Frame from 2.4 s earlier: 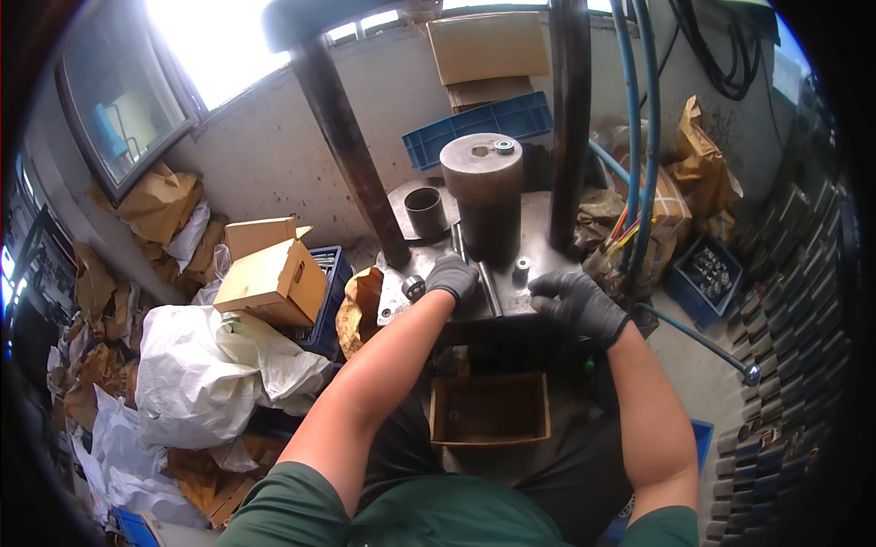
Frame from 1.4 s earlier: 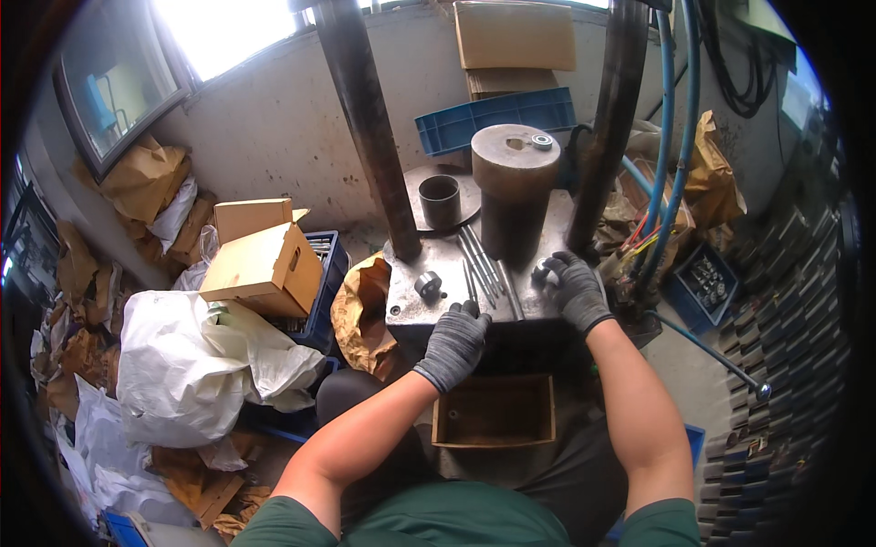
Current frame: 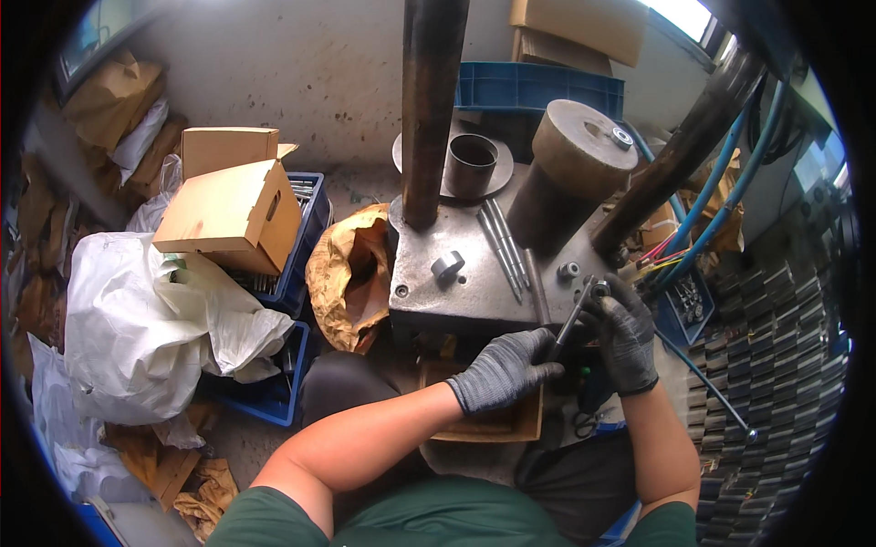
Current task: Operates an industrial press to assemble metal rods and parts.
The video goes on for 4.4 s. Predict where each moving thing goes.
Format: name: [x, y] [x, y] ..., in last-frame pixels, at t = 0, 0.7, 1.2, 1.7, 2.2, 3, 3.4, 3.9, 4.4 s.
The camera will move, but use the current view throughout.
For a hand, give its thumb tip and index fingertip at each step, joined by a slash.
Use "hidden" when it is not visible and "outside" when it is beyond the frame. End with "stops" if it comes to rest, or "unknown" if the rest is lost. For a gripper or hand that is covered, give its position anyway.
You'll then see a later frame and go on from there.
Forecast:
thin steel shaft: [571, 319] [579, 330] [581, 333] [588, 331] [586, 330] [625, 288] [627, 289] [633, 307] [606, 346]
small metal bearing: [600, 289] [595, 310] [595, 317] [590, 326] [585, 325] hidden hidden hidden [602, 346]
round slotted metal rotor: [448, 267] [448, 267] [448, 267] [448, 267] [448, 267] [447, 261] [460, 285] [541, 368] [548, 370]
left hand: [558, 368]/[549, 347] [559, 369]/[554, 351] [560, 369]/[557, 346] [559, 374]/[556, 353] [555, 374]/[552, 349] [461, 268]/[452, 236] [455, 293]/[466, 271] [551, 386]/[552, 351] [555, 388]/[551, 351]
right hand: [609, 299]/[604, 276] [606, 307]/[588, 295] [606, 311]/[586, 307] [589, 324]/[579, 312] [594, 324]/[574, 304] [625, 276]/[618, 266] [621, 283]/[616, 277] [638, 293]/[625, 289] [609, 336]/[592, 330]

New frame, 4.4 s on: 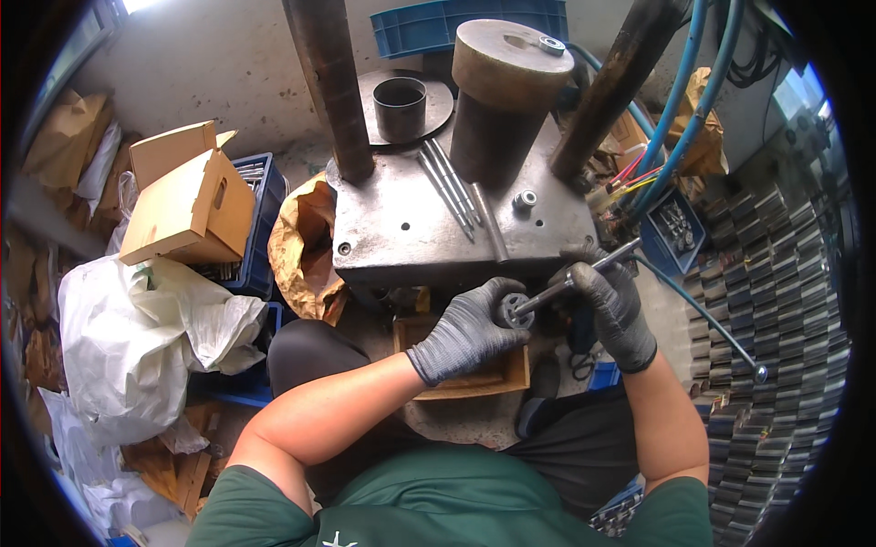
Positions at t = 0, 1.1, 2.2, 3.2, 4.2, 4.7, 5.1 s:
thin steel shaft: [575, 279] [528, 310] [483, 285] outside outside [518, 1] outside
small metal bearing: [571, 279] [527, 315] [477, 269] outside outside outside outside
round slotted metal rotor: [515, 312] [524, 368] [499, 312] hidden hidden hidden hidden
steel pressing tube: [489, 220] [489, 220] [457, 219] outside outside outside outside
blue press lever with ball knob: [704, 312] [704, 312] [704, 312] [704, 312] [687, 304] [667, 328] [670, 329]
left hand: [527, 331]/[519, 291] [531, 348]/[537, 341] [495, 298]/[499, 283] [491, 9]/[487, 10] [526, 7]/[511, 3] [534, 7]/[517, 5] [538, 5]/[521, 1]
right hand: [575, 267]/[558, 262] [555, 301]/[551, 269] [559, 272]/[548, 255] [526, 279]/[512, 261] [705, 366]/[706, 341] [666, 411]/[671, 405] [670, 405]/[677, 403]

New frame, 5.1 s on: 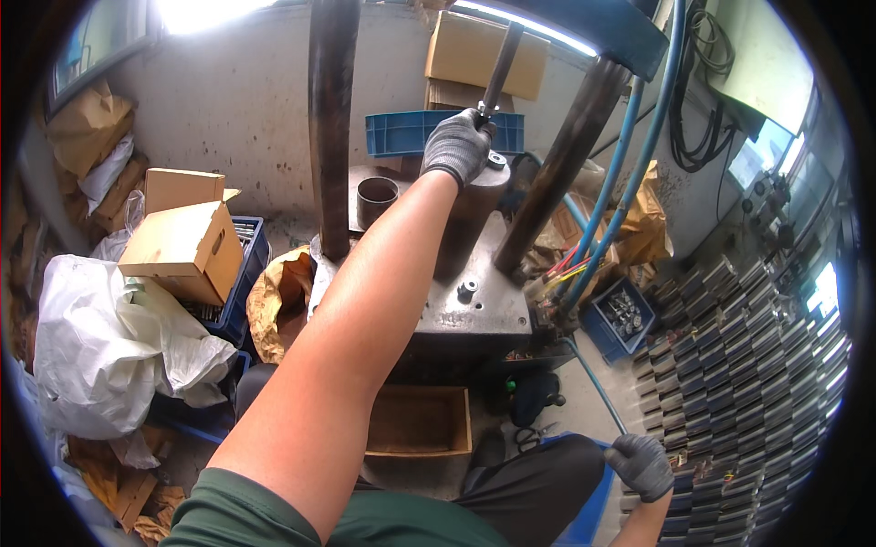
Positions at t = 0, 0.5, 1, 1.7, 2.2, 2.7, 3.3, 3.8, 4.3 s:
thin steel shaft: [482, 119] [481, 119] [480, 124] [476, 130] [474, 134] stops
steel pressing tube: [502, 64] [502, 64] [499, 73] [494, 70] [489, 74] [487, 76] stops
blue press lever with ball knob: [602, 392] [600, 390] [608, 373] [609, 377] [608, 383] [608, 386] [608, 385] [607, 381] [633, 323]
left hand: [492, 126]/[482, 121] [492, 125]/[481, 120] [497, 130]/[479, 121] [480, 110]/[484, 117] [479, 114]/[483, 121] [471, 115]/[479, 122] stops
right hand: [606, 456]/[614, 456] [608, 455]/[616, 455] [644, 407]/[645, 401] [632, 430]/[631, 421] [623, 443]/[622, 430] [621, 447]/[619, 435] [623, 447]/[618, 437] [627, 438]/[624, 425] [689, 258]/[690, 253]

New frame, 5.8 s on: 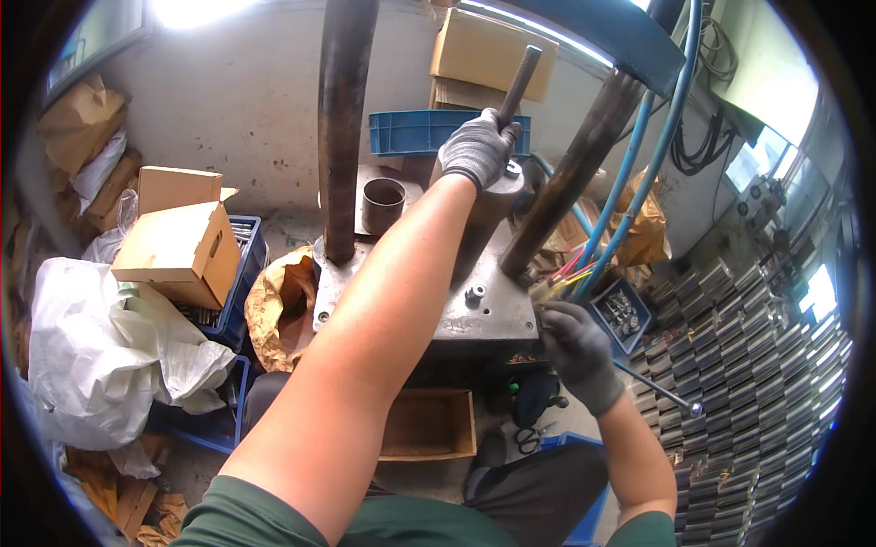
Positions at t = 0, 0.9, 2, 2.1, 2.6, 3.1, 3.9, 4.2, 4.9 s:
thin steel shaft: hidden hidden [481, 124] [482, 126] [494, 125] [498, 130] stops
round slotted metal rotor: hidden hidden [490, 135] [492, 138] [497, 137] [500, 138] stops
steel pressing tube: [517, 88] [521, 87] [426, 73] [430, 73] [482, 55] [484, 60] [525, 64] stops
blue press lever with ball knob: [643, 380] [643, 380] [643, 380] [643, 380] [643, 380] [626, 377] [629, 323] [625, 356] [607, 395]
left hand: [515, 126]/[499, 126] [518, 127]/[500, 128] [476, 95]/[470, 103] [478, 95]/[472, 103] [508, 101]/[497, 104] [511, 98]/[498, 100] [529, 103]/[512, 104] stops
right hand: [551, 337]/[549, 320] [480, 292]/[483, 281] [491, 162]/[499, 153] [493, 162]/[505, 149] [515, 183]/[516, 175] [652, 407]/[657, 402] [674, 253]/[688, 243] [670, 351]/[674, 332] [611, 461]/[611, 457]

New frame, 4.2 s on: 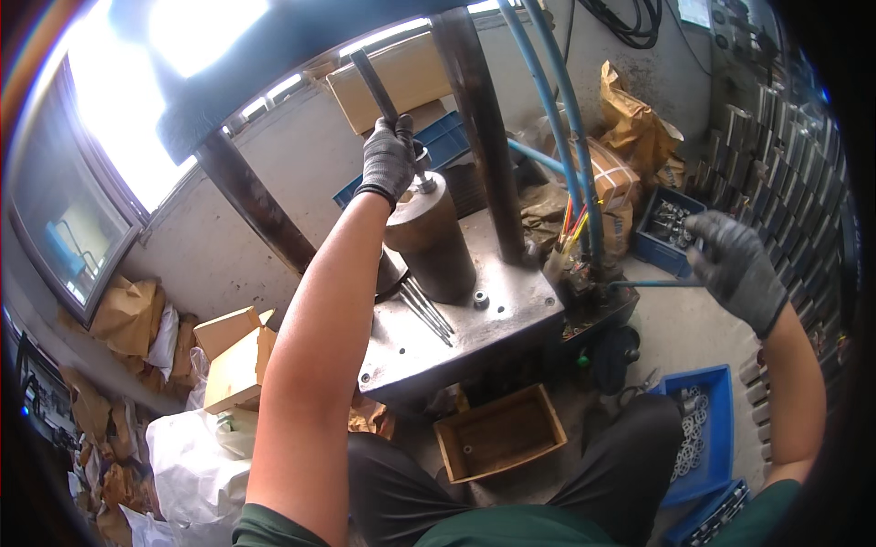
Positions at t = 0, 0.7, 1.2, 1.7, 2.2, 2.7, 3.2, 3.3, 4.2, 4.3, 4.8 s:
thin steel shaft: [411, 155] [416, 150] [416, 152] [417, 153] [421, 156] [422, 157] [424, 158] [425, 158] [487, 292] [493, 307] [520, 374]
round slotted metal rotor: [418, 160] [423, 155] [425, 157] [426, 158] [429, 160] [430, 159] [432, 160] [432, 160] [496, 301] [503, 316] [530, 387]
steel pressing tube: [376, 90] [387, 86] [387, 85] [387, 86] [390, 85] [391, 85] [394, 84] [394, 84] [456, 263] [427, 300] [477, 332]
blue press lever with ball knob: [657, 283] [665, 331] [665, 326] [664, 320] [666, 322] [665, 321] [664, 295] [661, 262] [655, 246] [658, 252] [677, 305]
left hand: [407, 115]/[407, 127] [415, 115]/[410, 125] [417, 113]/[412, 125] [418, 113]/[412, 126] [416, 118]/[411, 129] [419, 117]/[413, 128] [420, 118]/[411, 127] [421, 118]/[412, 126] [482, 246]/[469, 221] [476, 320]/[497, 301] [506, 349]/[516, 355]
right hand: [696, 254]/[692, 230] [688, 407]/[691, 400] [692, 400]/[689, 384] [693, 388]/[691, 376] [694, 392]/[690, 380] [697, 385]/[689, 370] [700, 284]/[696, 270] [683, 179]/[679, 169] [662, 148]/[663, 141] [677, 162]/[676, 153] [623, 403]/[612, 387]

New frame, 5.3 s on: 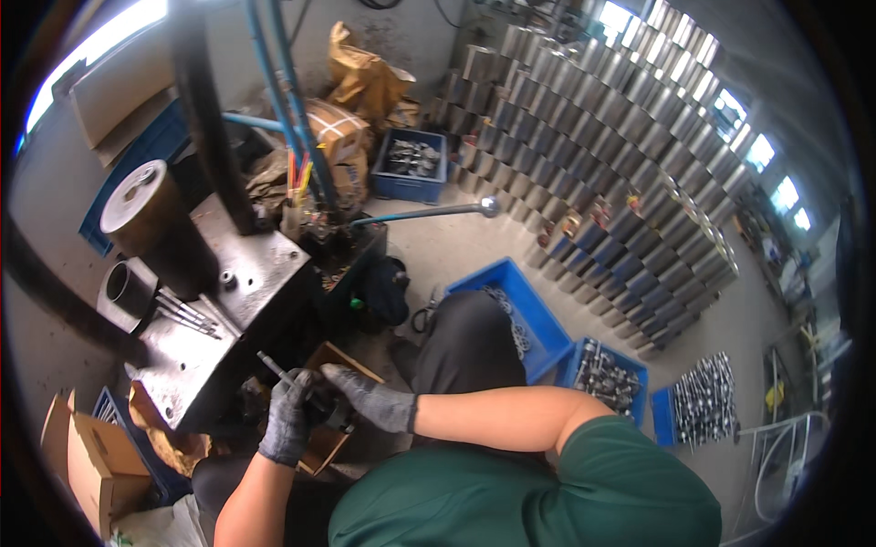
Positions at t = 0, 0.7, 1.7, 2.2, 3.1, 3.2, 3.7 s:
thin steel shaft: [287, 379] [369, 294] [608, 375] [619, 375] hidden hidden hidden
round slotted metal rotor: [319, 402] [389, 352] hidden hidden hidden hidden hidden
left hand: [305, 371]/[320, 378] [297, 401]/[300, 390] [301, 423]/[299, 412] [300, 426]/[296, 415] [311, 431]/[304, 419] [315, 426]/[307, 417] [305, 374]/[295, 357]
right hand: [327, 373]/[312, 381] [390, 309]/[363, 313] [590, 381]/[587, 385] [613, 384]/[613, 384] [598, 376]/[601, 369] [605, 369]/[610, 366] [492, 257]/[481, 258]

